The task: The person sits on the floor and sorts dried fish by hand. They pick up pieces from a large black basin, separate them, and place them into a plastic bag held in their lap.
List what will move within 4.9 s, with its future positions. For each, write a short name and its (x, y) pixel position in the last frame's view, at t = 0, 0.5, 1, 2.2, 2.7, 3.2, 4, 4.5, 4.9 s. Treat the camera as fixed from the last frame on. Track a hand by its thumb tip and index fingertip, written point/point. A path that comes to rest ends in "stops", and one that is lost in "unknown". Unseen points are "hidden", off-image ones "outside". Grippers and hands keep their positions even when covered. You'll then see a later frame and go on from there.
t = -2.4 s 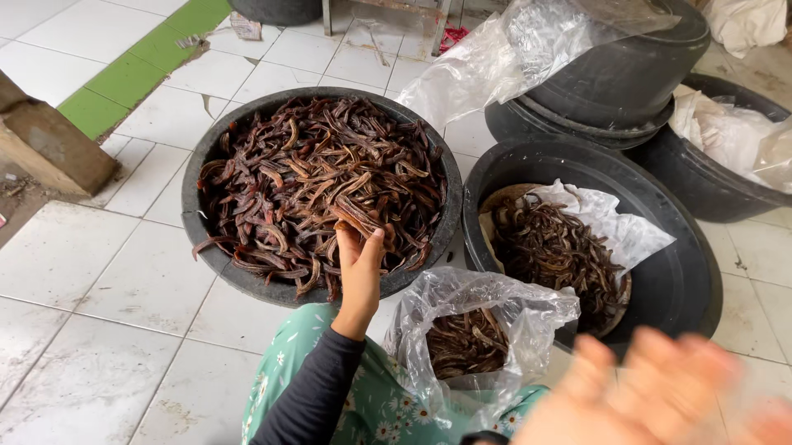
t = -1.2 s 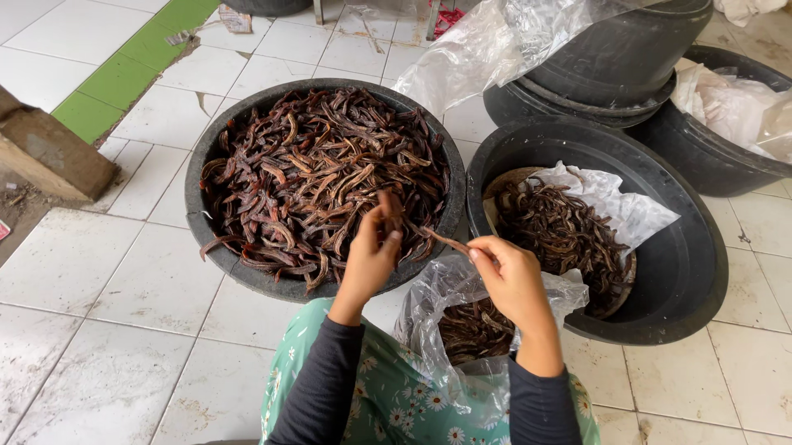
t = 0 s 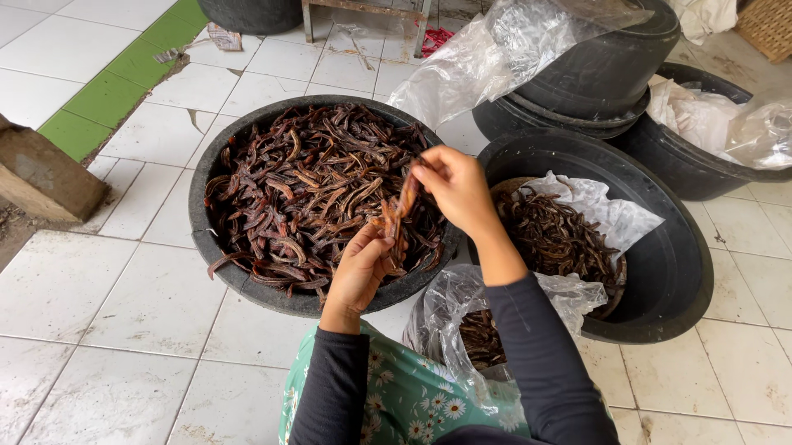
clear plastic bag of dried fish: (476, 334) (476, 334) (476, 334) (476, 334) (476, 334) (476, 334) (476, 334) (476, 334) (501, 339)
small bunch of dried fish: (391, 235) (346, 213) (363, 213) (363, 213) (359, 214) (365, 209) (317, 232) hidden hidden
left hand: (387, 240)/(393, 221) (357, 216)/(353, 213) (384, 229)/(374, 208) (376, 230)/(364, 209) (375, 227)/(363, 214) (372, 224)/(366, 205) (297, 234)/(299, 236) (372, 216)/(359, 196) (499, 338)/(514, 327)
right hand: (416, 169)/(415, 170) (375, 219)/(369, 182) (387, 187)/(381, 186) (387, 159)/(381, 155) (370, 210)/(365, 195) (356, 204)/(359, 188) (396, 198)/(401, 194) (411, 220)/(400, 191) (539, 319)/(532, 316)

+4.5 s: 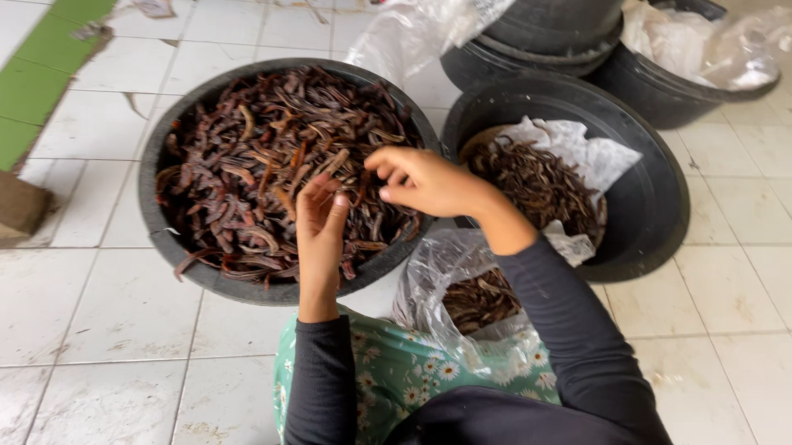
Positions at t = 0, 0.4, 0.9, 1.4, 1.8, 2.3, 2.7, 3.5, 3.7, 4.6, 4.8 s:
clear plastic bag of dried fish: (476, 300) (504, 295) (485, 290) (484, 287) (506, 293) (509, 289) stops
handful of dried fish: hidden hidden hidden hidden (512, 274) (505, 259) (495, 261) (493, 262) (496, 264) (504, 260) (505, 260)
left hand: (344, 194)/(328, 174) (488, 306)/(502, 294) (474, 305)/(479, 297) (495, 293)/(514, 257) (509, 291)/(509, 250) (521, 276)/(511, 247) (521, 275)/(516, 250) (522, 287)/(515, 273) (526, 284)/(519, 277) (530, 274)/(532, 246) (529, 272)/(533, 243)
right hand: (386, 195)/(372, 164) (527, 282)/(520, 280) (485, 305)/(484, 296) (489, 314)/(484, 312) (518, 288)/(519, 274) (523, 274)/(520, 236) (579, 257)/(575, 244) (534, 286)/(546, 271) (582, 227)/(595, 215) (568, 241)/(567, 232) (579, 233)/(580, 227)

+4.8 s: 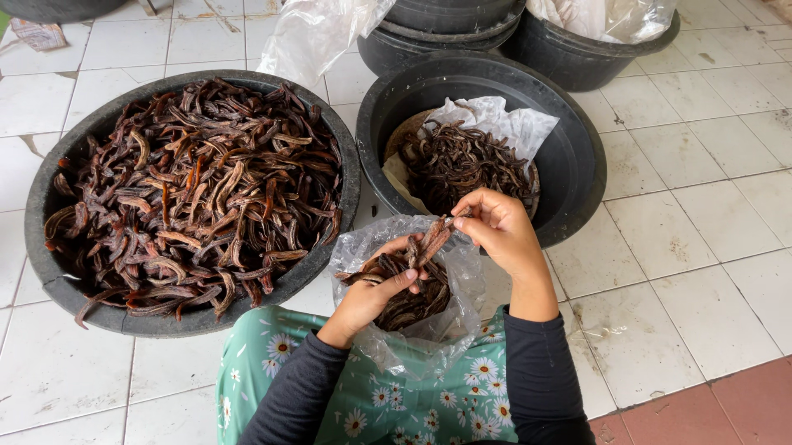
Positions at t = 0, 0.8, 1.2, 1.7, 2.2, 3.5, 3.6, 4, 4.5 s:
clear plastic bag of dried fish: (406, 294) (406, 294) (406, 294) (406, 294) (406, 294) (403, 248) (414, 229) (432, 214) (432, 214)
handful of dried fish: (390, 263) (392, 271) (397, 268) (366, 267) (158, 180) hidden hidden hidden hidden
reddish dried fish strip: (434, 241) (429, 248) (435, 240) (417, 243) (420, 242) hidden hidden hidden hidden
left hand: (414, 272)/(418, 239) (420, 281)/(422, 246) (419, 275)/(418, 254) (396, 256)/(397, 251) (183, 169)/(174, 153) (184, 162)/(110, 143) (235, 179)/(202, 168) (300, 277)/(298, 271) (320, 251)/(304, 247)
right hand: (457, 222)/(456, 215) (435, 262)/(424, 242) (472, 187)/(495, 146) (429, 250)/(421, 212) (444, 234)/(448, 216) (491, 199)/(504, 168) (530, 168)/(553, 147) (672, 150)/(675, 159) unknown

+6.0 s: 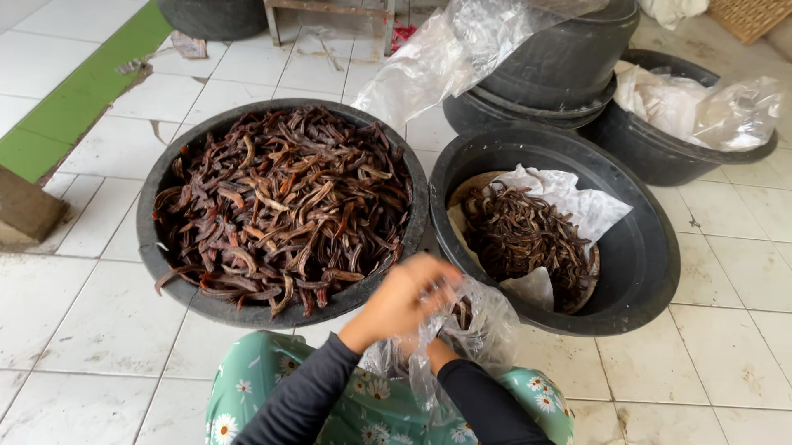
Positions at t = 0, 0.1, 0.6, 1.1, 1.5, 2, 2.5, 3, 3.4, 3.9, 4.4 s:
clear plastic bag of dried fish: (452, 336) (447, 329) (434, 335) (436, 325) (440, 324) (445, 320) stops
handful of dried fish: hidden hidden hidden hidden (443, 298) (440, 310) (446, 315) (452, 319) stops
left hand: (446, 294)/(451, 275) (476, 352)/(487, 342) (449, 351)/(448, 340) (420, 331)/(412, 310) (458, 312)/(457, 299) (444, 300)/(450, 309) (439, 320)/(444, 310) (451, 328)/(460, 316) (454, 321)/(463, 311) (459, 332)/(466, 321) (456, 319)/(465, 310)
right hand: (387, 331)/(378, 309) (386, 332)/(378, 311) (389, 341)/(381, 322) (448, 330)/(441, 305) (456, 303)/(454, 289) (474, 313)/(470, 304) (554, 255)/(585, 230) (493, 320)/(486, 305) (545, 237)/(569, 209) (480, 303)/(476, 287) (519, 255)/(540, 225)

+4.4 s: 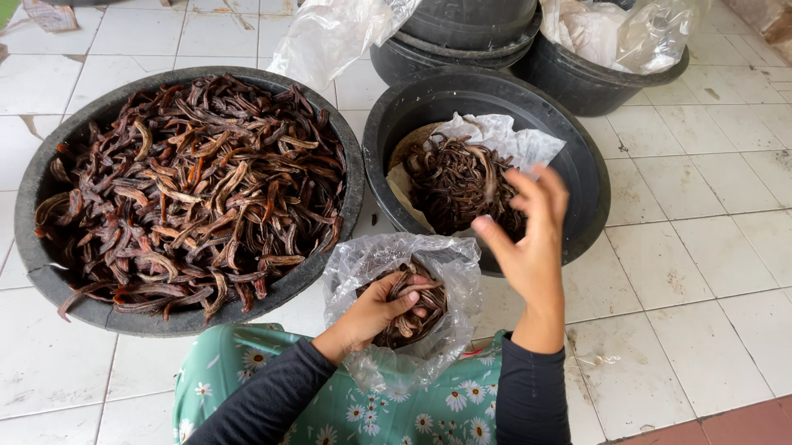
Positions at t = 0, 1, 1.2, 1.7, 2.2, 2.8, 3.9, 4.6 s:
handful of dried fish: (415, 294) (414, 288) (411, 289) (409, 291) (409, 287) (412, 289) (395, 283) (393, 283)
left hand: (417, 295)/(428, 283) (409, 284)/(418, 273) (410, 286)/(418, 272) (410, 287)/(420, 274) (411, 287)/(417, 261) (404, 280)/(414, 256) (397, 281)/(406, 250) (396, 284)/(408, 247)
right hand: (480, 228)/(503, 191) (440, 285)/(437, 251) (432, 285)/(428, 271) (486, 217)/(523, 176) (473, 214)/(501, 179) (438, 260)/(445, 220) (413, 305)/(417, 283) (429, 279)/(427, 266)

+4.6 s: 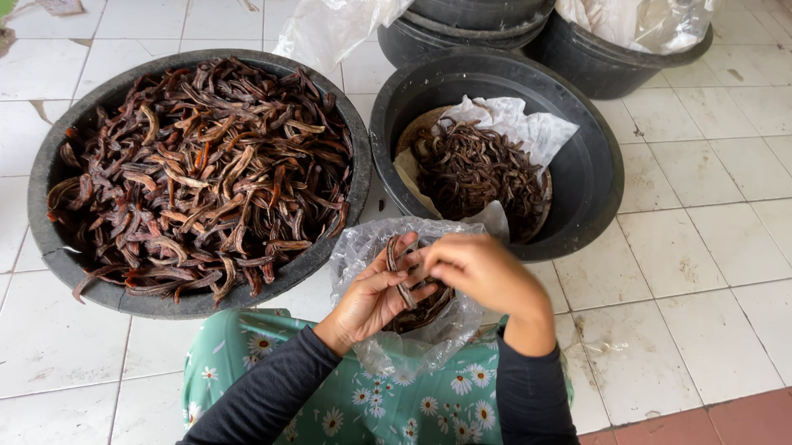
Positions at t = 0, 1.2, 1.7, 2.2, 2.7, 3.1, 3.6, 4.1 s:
left hand: (402, 274)/(414, 236) (397, 263)/(415, 245) (410, 316)/(408, 296) (399, 315)/(402, 292) (407, 308)/(419, 286) (412, 303)/(423, 284) (404, 291)/(416, 275) (392, 284)/(409, 269)
right hand: (435, 269)/(433, 256) (390, 297)/(370, 269) (384, 307)/(372, 288) (379, 300)/(376, 288) (353, 273)/(353, 266) (353, 270)/(352, 256) (372, 307)/(372, 284) (397, 297)/(391, 288)

